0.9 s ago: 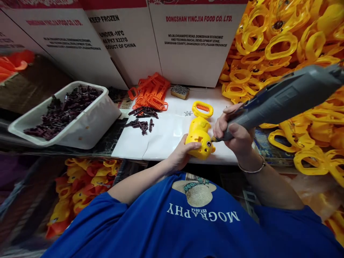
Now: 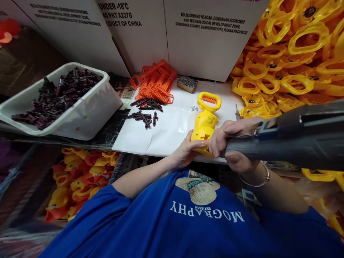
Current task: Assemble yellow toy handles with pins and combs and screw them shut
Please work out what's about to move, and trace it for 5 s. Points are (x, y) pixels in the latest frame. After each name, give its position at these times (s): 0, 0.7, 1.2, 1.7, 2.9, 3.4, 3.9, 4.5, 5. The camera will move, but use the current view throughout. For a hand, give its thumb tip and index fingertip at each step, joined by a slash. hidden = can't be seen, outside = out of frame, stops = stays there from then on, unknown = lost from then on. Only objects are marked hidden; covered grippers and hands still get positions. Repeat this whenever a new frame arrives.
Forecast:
grey electric screwdriver: (293, 140) (319, 128) (319, 120) outside stops
assembled yellow duck toy handle: (206, 124) (205, 125) (206, 112) (196, 133) (207, 135) (216, 142) (206, 146) (209, 146) (206, 143)
left hand: (208, 143)/(204, 132) (211, 142)/(208, 132) (198, 147)/(189, 117) (174, 159)/(173, 127) (178, 114)/(187, 122) (185, 128)/(195, 120) (186, 143)/(190, 137) (188, 146)/(193, 142) (184, 141)/(190, 137)
right hand: (224, 154)/(230, 137) (230, 146)/(232, 127) (303, 111)/(316, 105) (252, 137)/(276, 108) (238, 149)/(238, 135) (246, 157)/(244, 147) (233, 154)/(234, 140) (193, 145)/(185, 147) (216, 144)/(215, 130)

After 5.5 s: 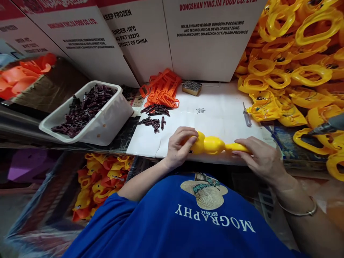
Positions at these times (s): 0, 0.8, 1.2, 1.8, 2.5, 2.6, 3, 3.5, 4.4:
assembled yellow duck toy handle: (213, 145) (236, 146) (235, 142) outside outside outside outside outside (338, 211)
left hand: (196, 137)/(199, 140) (235, 195)/(234, 117) (219, 142)/(223, 110) (219, 137)/(220, 130) (273, 177)/(285, 157) (297, 204)/outside (324, 239)/outside (319, 232)/outside (309, 219)/(326, 170)
right hand: (234, 151)/(232, 144) (243, 150)/(236, 144) (240, 150)/(236, 150) outside unknown

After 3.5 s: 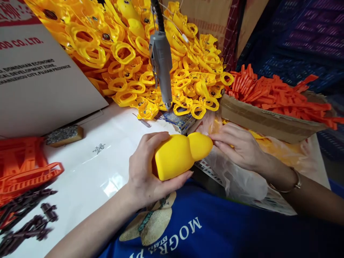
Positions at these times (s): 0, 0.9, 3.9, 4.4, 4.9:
yellow toy handle half shell: hidden hidden hidden (253, 121) (182, 118)
left hand: (190, 170)/(173, 139) (187, 166)/(167, 137) (166, 159)/(168, 154) (167, 159)/(168, 154) (138, 154)/(138, 140)
right hand: (216, 142)/(206, 139) (210, 146)/(206, 140) (235, 141)/(240, 142) (261, 111)/(261, 122) (205, 116)/(185, 112)

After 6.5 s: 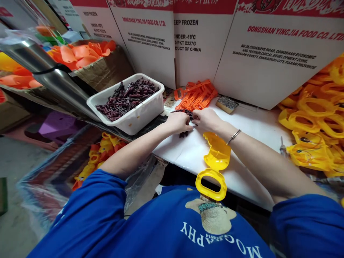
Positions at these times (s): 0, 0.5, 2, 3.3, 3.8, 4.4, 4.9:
yellow toy handle half shell: (215, 163) (215, 163) (220, 167) (223, 166) (222, 166) stops
dark purple plastic pin: hidden (209, 111) (234, 138) (228, 140) (227, 138) stops
dark purple plastic pin: hidden (193, 119) hidden hidden (218, 136) (223, 133) (219, 136)
left hand: (191, 127)/(187, 126) (191, 119)/(188, 121) (219, 159)/(223, 155) (223, 157)/(228, 155) (221, 128)/(214, 129) (223, 126)/(213, 129) (215, 148)/(213, 128)
right hand: (193, 121)/(193, 120) (208, 119)/(205, 113) (241, 131)/(237, 132) (237, 139)/(234, 134) (239, 145)/(236, 142) (228, 139)/(224, 135) (222, 130)/(219, 132)

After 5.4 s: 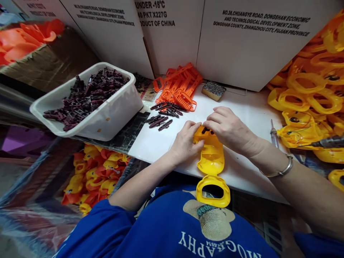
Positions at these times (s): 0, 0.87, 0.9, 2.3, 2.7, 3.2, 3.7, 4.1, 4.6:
yellow toy handle half shell: (211, 163) (211, 164) (211, 163) (209, 161) (209, 161) (204, 157) (219, 164) stops
dark purple plastic pin: (212, 131) hidden hidden (220, 130) (220, 130) (216, 130) (212, 132) stops
dark purple plastic pin: (204, 130) (204, 132) (203, 131) (211, 126) (211, 126) (207, 127) (203, 134) stops
orange comb-shaped lever: hidden hidden hidden (192, 81) (247, 94) (264, 147) (235, 170) (232, 166) (226, 170)
left hand: (200, 140)/(203, 124) (198, 139)/(204, 126) (198, 139)/(204, 126) (189, 87)/(188, 83) (272, 105)/(236, 108) (206, 134)/(212, 124) (202, 138)/(206, 132) stops
right hand: (207, 124)/(202, 129) (204, 127)/(199, 130) (204, 127)/(198, 130) (238, 140)/(232, 138) (248, 126)/(274, 92) (262, 153)/(261, 132) (237, 172)/(223, 157) (234, 170)/(223, 155) (228, 173)/(218, 157)

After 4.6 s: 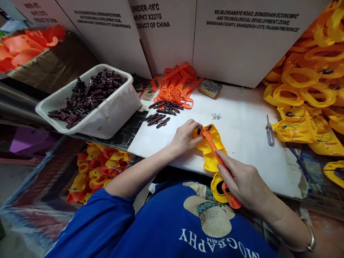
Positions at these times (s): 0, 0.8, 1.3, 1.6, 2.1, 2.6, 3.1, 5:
yellow toy handle half shell: (216, 159) (215, 159) (215, 159) (216, 159) (215, 160) (192, 144) (147, 146) (159, 142)
dark purple plastic pin: (209, 128) (209, 127) (211, 129) (214, 129) (211, 131) (194, 116) (136, 116) (150, 115)
dark purple plastic pin: (199, 131) (199, 132) (201, 133) (203, 133) (202, 134) (178, 119) (125, 119) (139, 118)
orange comb-shaped lever: (220, 163) (218, 162) (218, 163) (217, 161) (217, 162) (194, 151) (148, 151) (158, 144)
left hand: (200, 135)/(202, 131) (200, 135)/(199, 133) (200, 137)/(201, 132) (200, 138)/(206, 130) (214, 140)/(208, 131) (194, 131)/(194, 124) (142, 125)/(144, 123) (150, 122)/(157, 125)
right hand: (222, 166)/(213, 151) (216, 165)/(209, 149) (219, 167)/(211, 152) (217, 166)/(215, 159) (220, 169)/(214, 161) (195, 155)/(199, 129) (175, 114)/(173, 114) (122, 77)/(128, 79)

